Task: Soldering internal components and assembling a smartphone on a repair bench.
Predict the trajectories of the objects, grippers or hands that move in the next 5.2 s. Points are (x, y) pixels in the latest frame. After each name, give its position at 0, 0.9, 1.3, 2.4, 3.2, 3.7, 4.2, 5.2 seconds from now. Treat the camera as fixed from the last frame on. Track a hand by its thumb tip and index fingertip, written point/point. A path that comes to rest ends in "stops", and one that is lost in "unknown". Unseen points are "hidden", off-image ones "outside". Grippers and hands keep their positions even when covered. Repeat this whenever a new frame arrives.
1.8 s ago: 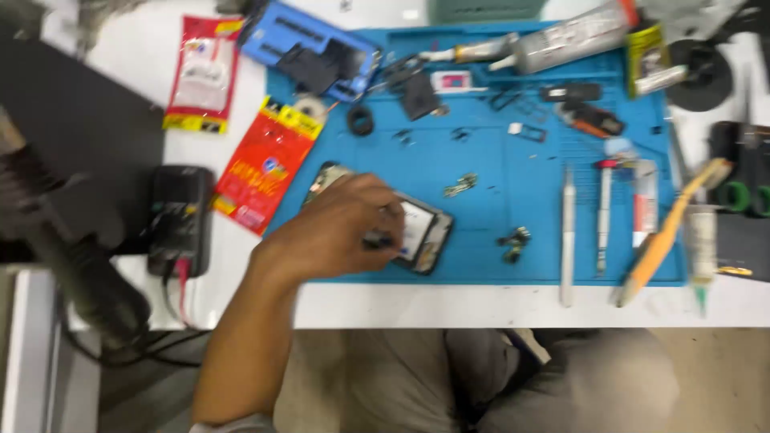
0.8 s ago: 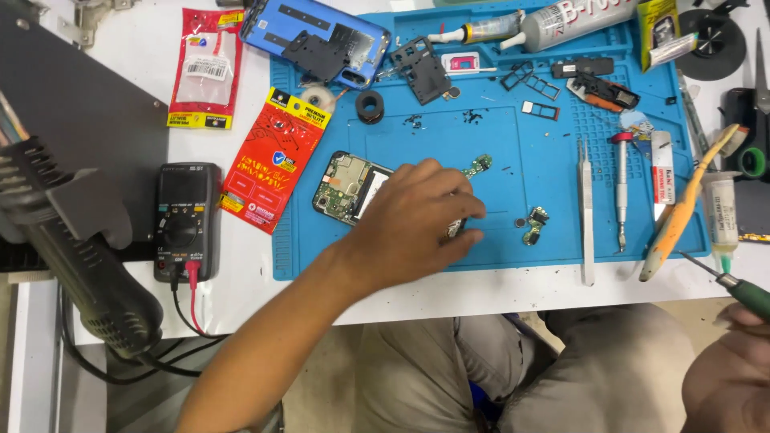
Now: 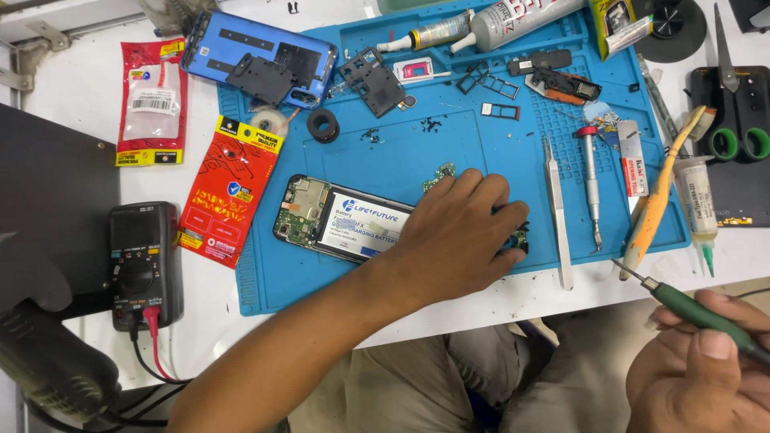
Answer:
soldering iron with green grip: (728, 328) (622, 299) (622, 295) (619, 291) stops
left hand: (521, 254)/(510, 220) (510, 247)/(496, 227) (516, 246)/(502, 226) (514, 248)/(502, 227) (514, 251)/(502, 227) (515, 252)/(501, 228) (518, 253)/(503, 234) (508, 247)/(499, 239)
right hand: (712, 326)/(707, 300) (601, 285)/(641, 297) (598, 279)/(639, 290) (596, 275)/(635, 285) stops

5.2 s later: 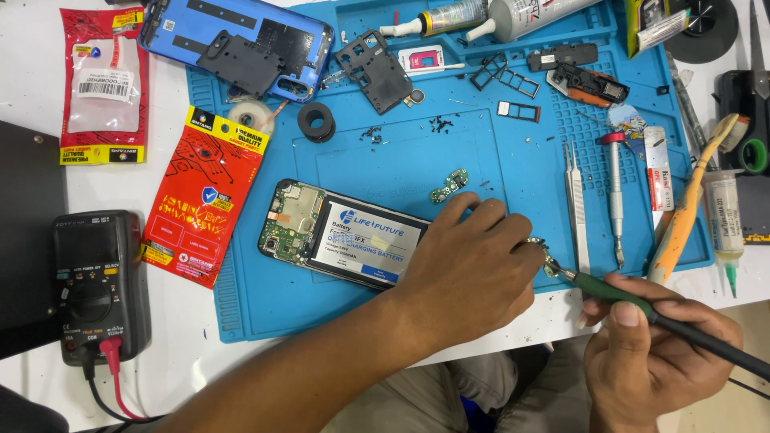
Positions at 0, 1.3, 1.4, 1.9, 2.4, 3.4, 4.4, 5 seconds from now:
left hand: (529, 271)/(519, 261) (534, 276)/(519, 266) (534, 276)/(519, 267) (534, 275)/(518, 268) (534, 276)/(517, 269) (533, 276)/(516, 269) (532, 264)/(527, 257) (533, 254)/(527, 253)

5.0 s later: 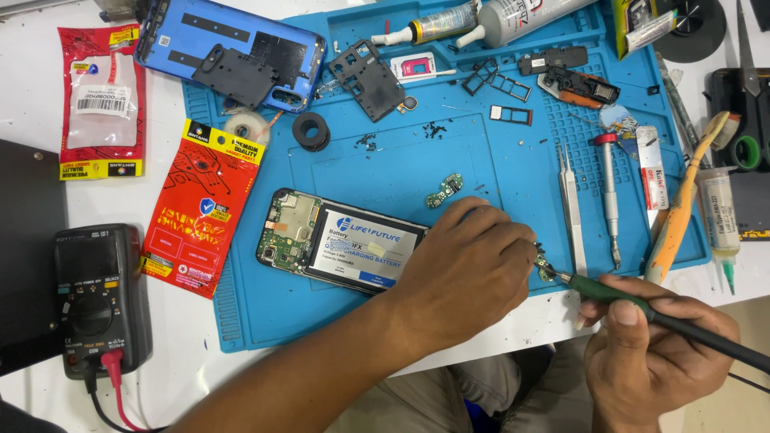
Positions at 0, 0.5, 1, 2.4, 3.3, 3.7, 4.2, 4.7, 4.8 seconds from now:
soldering iron with green grip: (653, 316) (654, 315) (654, 315) (744, 342) (706, 340) (694, 342) (682, 341) (678, 339) (691, 336)
left hand: (528, 255)/(523, 255) (527, 254)/(525, 252) (525, 254)/(524, 254) (548, 279)/(549, 261) (568, 300)/(576, 286) (564, 300)/(570, 286) (554, 292)/(557, 279) (555, 286)/(568, 267) (538, 268)/(554, 255)
right hand: (627, 295)/(664, 306) (628, 296)/(666, 306) (628, 296)/(667, 308) (696, 320)/(728, 326) (680, 338)/(681, 319) (672, 334)/(671, 319) (657, 330)/(658, 316) (647, 325)/(651, 315) (663, 327)/(668, 318)

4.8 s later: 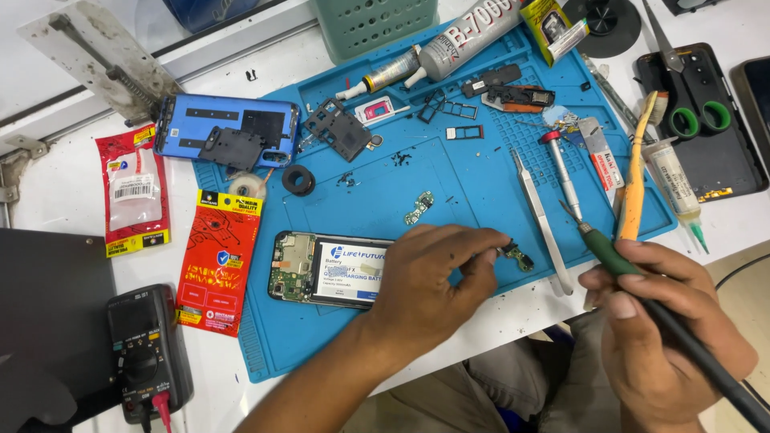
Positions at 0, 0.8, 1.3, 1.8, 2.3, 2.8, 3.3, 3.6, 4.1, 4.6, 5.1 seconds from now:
soldering iron with green grip: (644, 295) (662, 295) (664, 292) (666, 272) (663, 275) (662, 285) (663, 287) (661, 287) (662, 289) (662, 287) (669, 287)
left hand: (495, 258)/(505, 245) (499, 261)/(508, 250) (494, 259)/(508, 242) (490, 255)/(505, 241) (489, 251)/(508, 234) (499, 257)/(507, 241) (510, 270)/(513, 254) (495, 264)/(503, 253) (499, 262)/(504, 255) (500, 262)/(505, 259) (519, 280)/(524, 273)
right hand: (618, 291)/(623, 282) (641, 289)/(645, 281) (647, 290)/(655, 286) (660, 285)/(660, 266) (656, 289)/(664, 278) (647, 286)/(658, 283) (643, 285)/(653, 282) (646, 289)/(656, 286) (643, 289)/(654, 288) (645, 288)/(655, 287) (650, 290)/(662, 287)

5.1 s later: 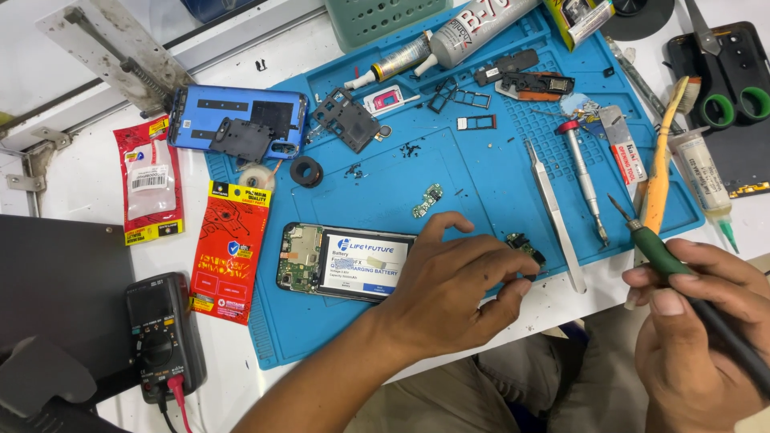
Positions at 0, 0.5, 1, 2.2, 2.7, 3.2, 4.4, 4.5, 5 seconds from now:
soldering iron with green grip: (689, 291) (690, 289) (691, 284) (701, 275) (687, 291) (649, 305) (631, 309) stops
left hand: (526, 280)/(531, 272) (501, 252)/(511, 247) (485, 249)/(510, 241) (480, 248)/(506, 238) (508, 255)/(516, 254) (539, 294)/(552, 289) (543, 301)/(556, 291) stops
right hand: (669, 294)/(683, 290) (675, 293)/(684, 290) (675, 290)/(689, 284) (689, 294)/(700, 279) (663, 285)/(688, 288) (586, 307)/(634, 294) (576, 315)/(619, 301) (576, 315)/(617, 302) (574, 311)/(611, 300)

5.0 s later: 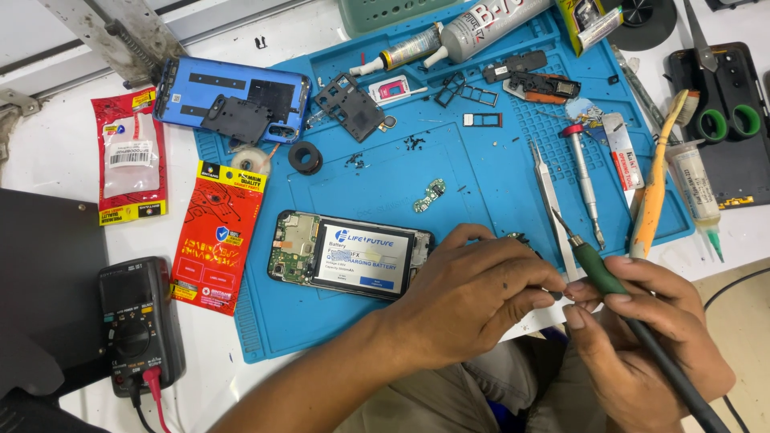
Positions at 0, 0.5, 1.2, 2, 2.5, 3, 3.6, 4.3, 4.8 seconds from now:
left hand: (551, 296)/(559, 285) (554, 298)/(560, 285) (555, 300)/(563, 285) (554, 307)/(563, 290) (556, 307)/(562, 291) (558, 309)/(562, 292) (554, 301)/(558, 283) (502, 262)/(509, 247) (505, 260)/(513, 249)
right hand: (572, 310)/(610, 300) (573, 305)/(613, 297) (574, 298)/(610, 291) (577, 293)/(608, 292) (580, 296)/(610, 294) (580, 295)/(609, 292) (579, 295)/(608, 290) (603, 298)/(626, 297) (604, 296)/(624, 297)

